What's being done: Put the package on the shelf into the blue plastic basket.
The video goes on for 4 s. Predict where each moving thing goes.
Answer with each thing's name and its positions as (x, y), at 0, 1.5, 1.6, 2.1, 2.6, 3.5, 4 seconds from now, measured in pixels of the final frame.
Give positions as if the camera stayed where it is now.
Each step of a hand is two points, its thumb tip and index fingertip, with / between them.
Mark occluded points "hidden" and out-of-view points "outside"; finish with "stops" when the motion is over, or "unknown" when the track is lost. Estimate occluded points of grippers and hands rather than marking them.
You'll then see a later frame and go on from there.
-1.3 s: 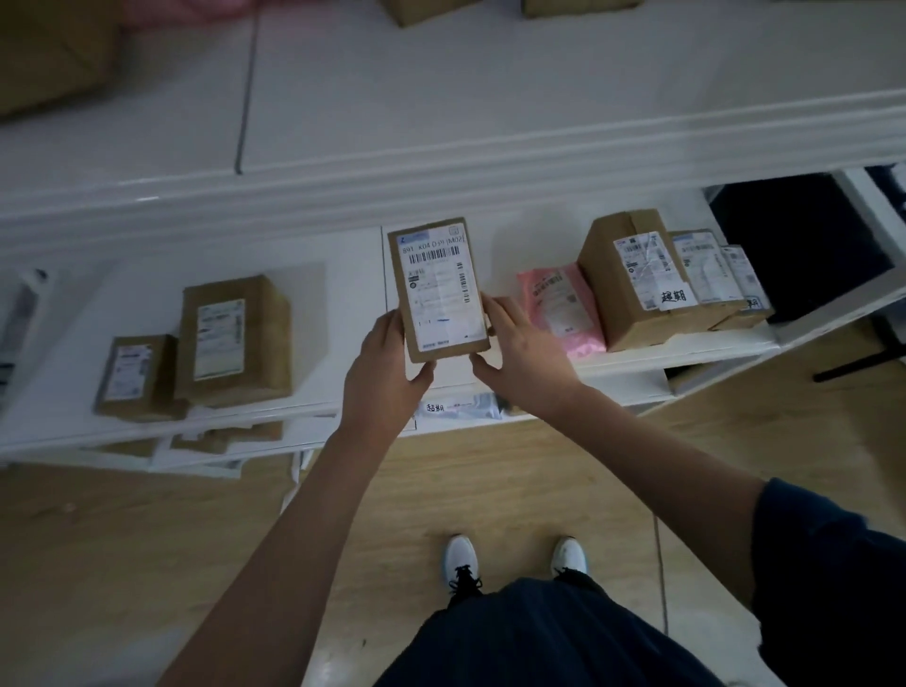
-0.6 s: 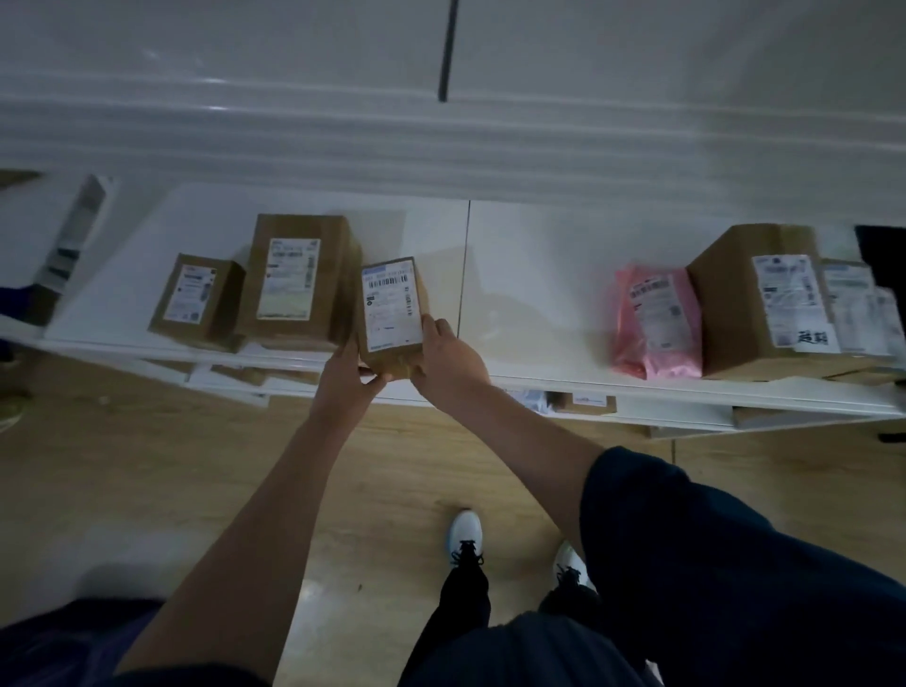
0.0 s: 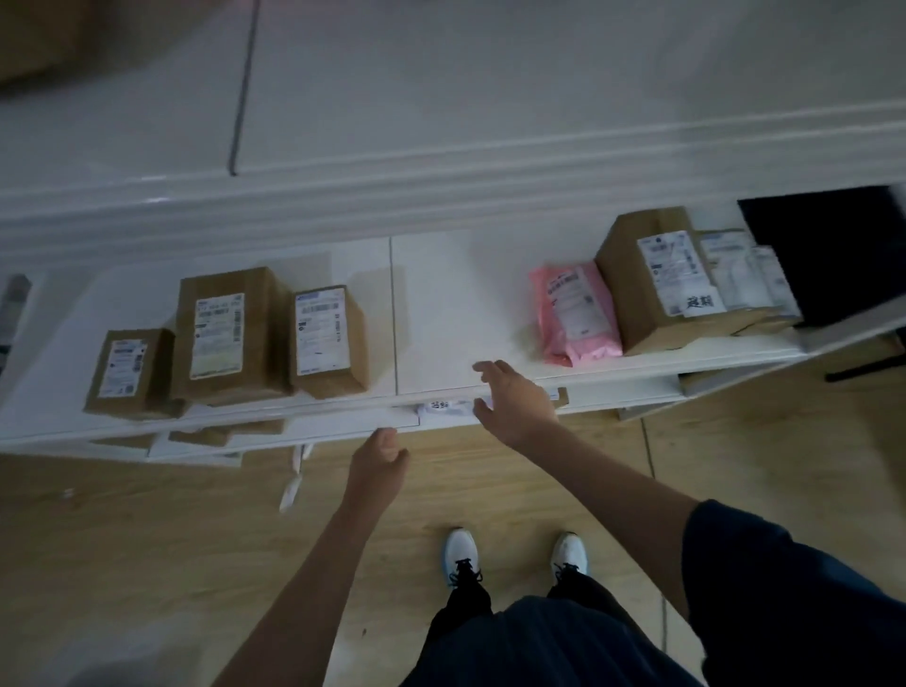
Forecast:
pink plastic mailer: (575, 313) (559, 305) (554, 296) (494, 299) (423, 339) (409, 338) (409, 338)
left hand: (403, 453)/(397, 436) (553, 381)/(531, 341) (550, 377)/(525, 333) (496, 387)/(470, 340) (420, 398)/(407, 371) (581, 356)/(561, 320) (674, 352)/(646, 300)
right hand: (478, 397)/(475, 365) (579, 375)/(591, 343) (580, 368)/(592, 336) (528, 374)/(539, 338) (442, 388)/(452, 360) (700, 377)/(701, 355) (722, 327)/(734, 300)

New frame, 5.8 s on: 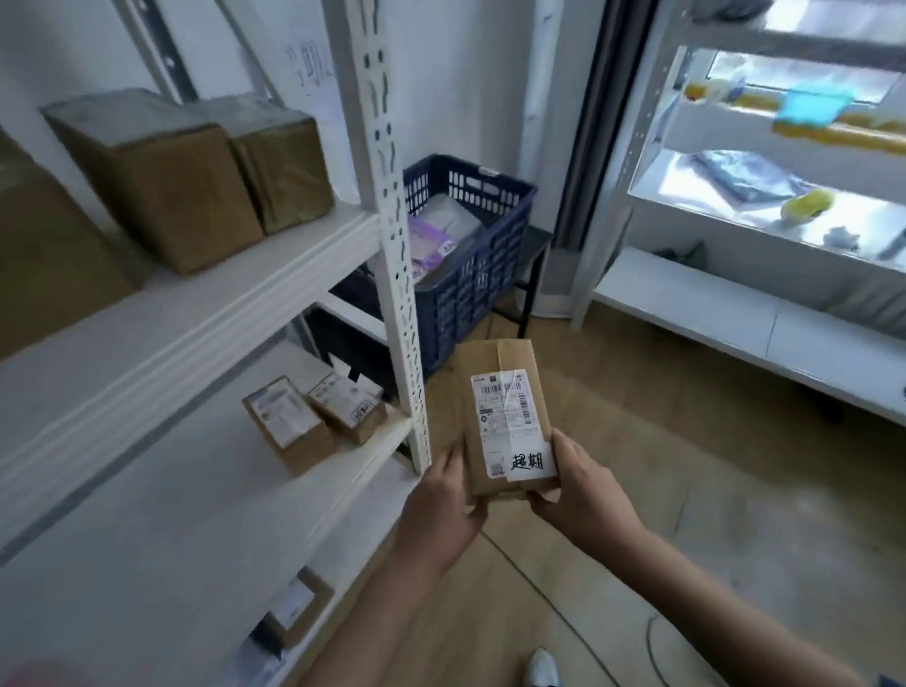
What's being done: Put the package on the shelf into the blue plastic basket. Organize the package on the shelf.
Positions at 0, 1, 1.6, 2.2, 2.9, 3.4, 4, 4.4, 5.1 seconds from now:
large cardboard box with handwritten sticker: (505, 416) (507, 137) (464, 170) (449, 187) (457, 193) stops
left hand: (488, 498)/(465, 430) (517, 184)/(491, 152) (483, 201)/(455, 179) (476, 215)/(450, 199) (477, 186)/(444, 176) (472, 258)/(441, 254) (374, 409)/(342, 406) (304, 503)/(272, 492) (303, 473)/(262, 461)
right hand: (529, 496)/(539, 438) (531, 159)/(532, 142) (489, 183)/(479, 171) (482, 205)/(462, 179) (482, 184)/(465, 143) (480, 229)/(450, 202) (435, 391)/(404, 380) (354, 438)/(345, 419) (328, 440)/(325, 417)

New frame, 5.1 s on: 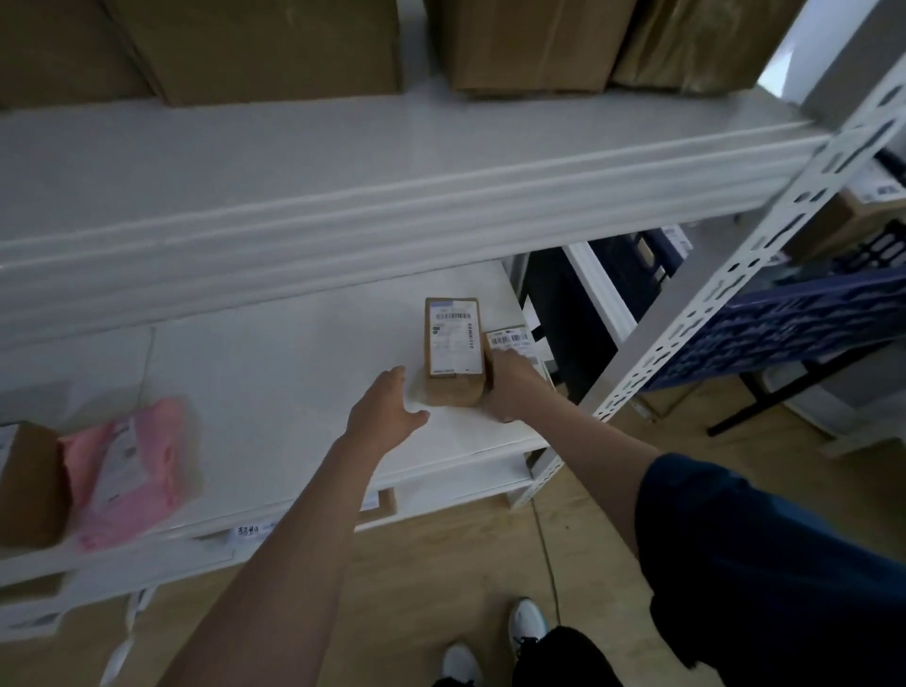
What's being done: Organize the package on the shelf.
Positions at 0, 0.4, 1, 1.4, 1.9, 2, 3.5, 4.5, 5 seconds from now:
narrow cardboard box with white label: (454, 348) (446, 337) (423, 356) (382, 358) (263, 437) (249, 443) (211, 446) stops
small cardboard box with blue-outlined sticker: (514, 350) (514, 350) (514, 350) (514, 350) (514, 350) (514, 350) (514, 350) (450, 359) (241, 391)
left hand: (431, 413)/(405, 372) (450, 398)/(430, 364) (414, 462)/(378, 392) (375, 453)/(340, 389) (250, 512)/(244, 463) (230, 513)/(225, 465) (479, 476)/(461, 441) (436, 425)/(422, 378) (240, 470)/(213, 410)
right hand: (474, 398)/(485, 370) (465, 396)/(478, 342) (456, 451)/(465, 365) (414, 436)/(417, 366) (252, 507)/(288, 452) (234, 508)/(272, 455) (551, 443)/(565, 406) (469, 419)/(474, 404) (300, 457)/(289, 397)

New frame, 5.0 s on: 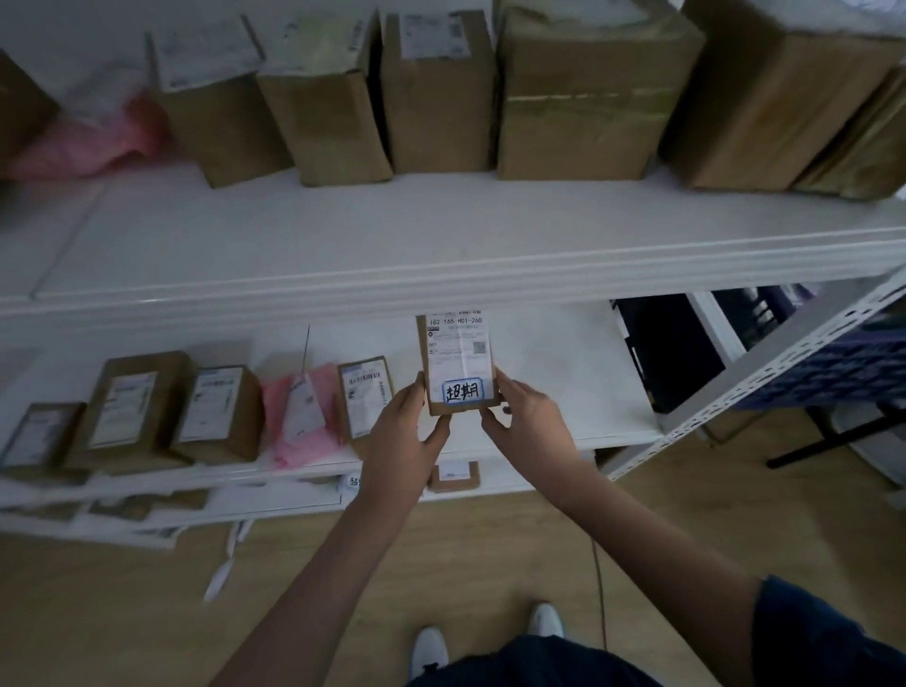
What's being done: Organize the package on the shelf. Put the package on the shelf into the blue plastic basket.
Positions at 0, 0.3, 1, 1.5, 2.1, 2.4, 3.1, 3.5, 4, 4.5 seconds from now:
small cardboard box with blue-outlined sticker: (459, 361) (501, 373) outside outside (877, 237) (857, 234) (834, 251) (834, 248) (834, 248) hidden
left hand: (444, 418)/(427, 373) (484, 440)/(474, 391) outside/(898, 488) outside (898, 277)/(882, 263) (877, 271)/(863, 251) (853, 265)/(831, 246) outside/(891, 217) (874, 392)/(846, 372) (656, 613)/(601, 582)
right hand: (488, 414)/(482, 371) (519, 436)/(524, 404) outside outside outside outside/(897, 254) (881, 269)/(874, 246) outside outside/(878, 328) (729, 513)/(691, 473)

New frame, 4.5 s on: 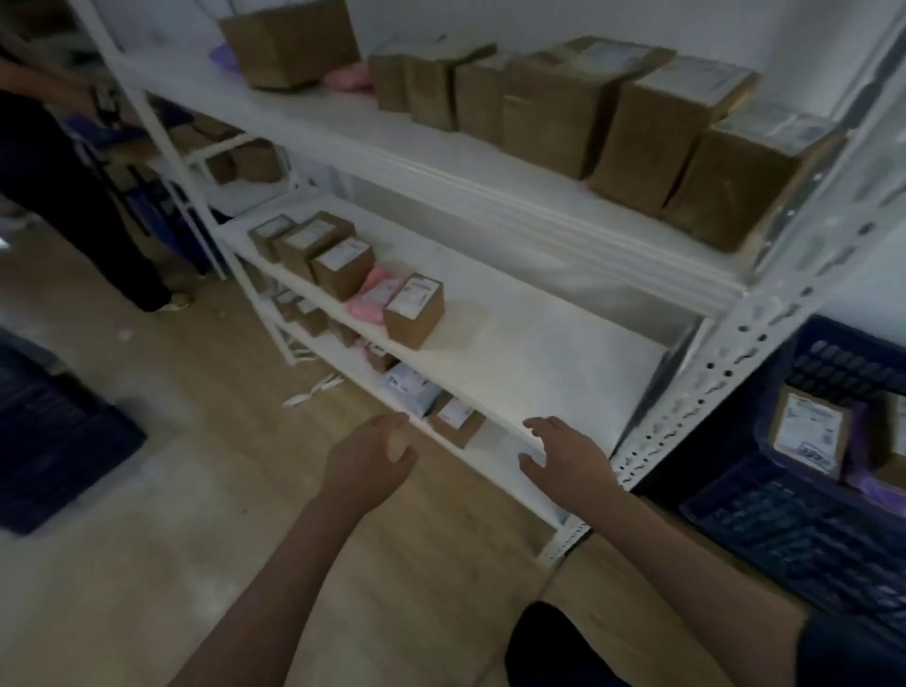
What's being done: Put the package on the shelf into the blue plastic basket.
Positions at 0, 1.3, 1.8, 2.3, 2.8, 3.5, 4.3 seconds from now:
small taped cardboard box: (287, 303) (287, 303) (287, 303) (287, 303) (287, 303) (286, 301) (271, 281)
left hand: (415, 444)/(406, 414) (211, 226)/(216, 216) (220, 192)/(230, 182) (200, 207)/(214, 201) (219, 299)/(231, 289) (276, 316)/(281, 301) (256, 302)/(253, 282)
right hand: (518, 451)/(524, 421) (261, 223)/(270, 221) (252, 194)/(264, 194) (228, 203)/(244, 200) (237, 299)/(253, 296) (275, 316)/(288, 315) (268, 304)/(277, 291)

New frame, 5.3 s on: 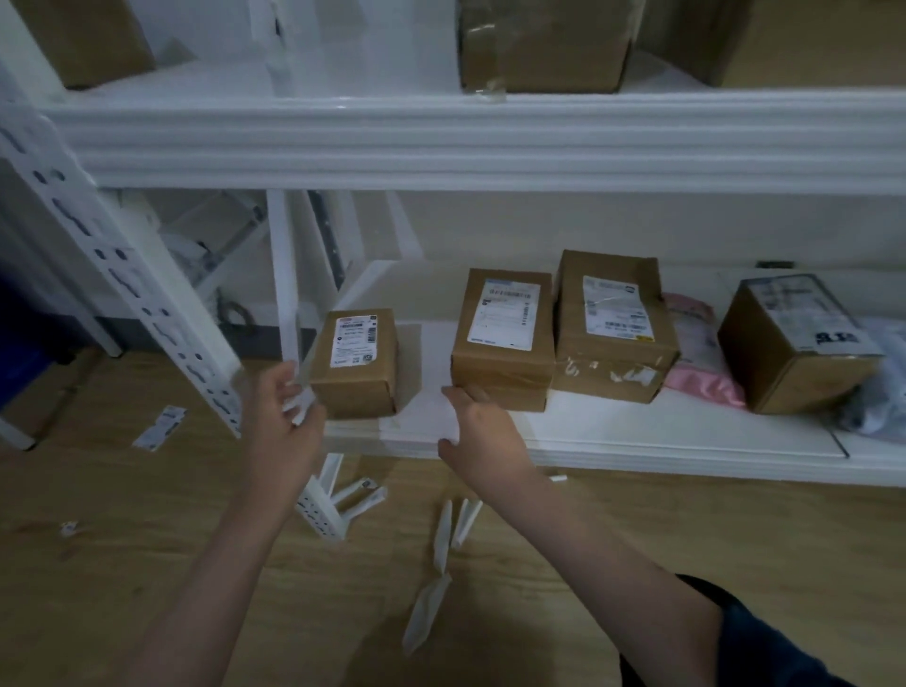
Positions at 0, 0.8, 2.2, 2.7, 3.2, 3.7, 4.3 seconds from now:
medium cardboard box with blue-topped label: (504, 336) (521, 327) (467, 350) (445, 347) stops
cardboard box with torn sticker remnants: (613, 326) (613, 326) (613, 326) (613, 326) (613, 326) (633, 303) (640, 302)
left hand: (319, 403)/(301, 367) (514, 388)/(490, 323) (460, 427)/(436, 339) (419, 438)/(413, 419) (506, 420)/(507, 414) (596, 376)/(575, 332) (607, 392)/(585, 326)
right hand: (444, 436)/(444, 382) (542, 390)/(559, 379) (514, 408)/(513, 395) (545, 411)/(549, 373) (672, 400)/(671, 376) (650, 377)/(663, 353) (657, 377)/(682, 312)

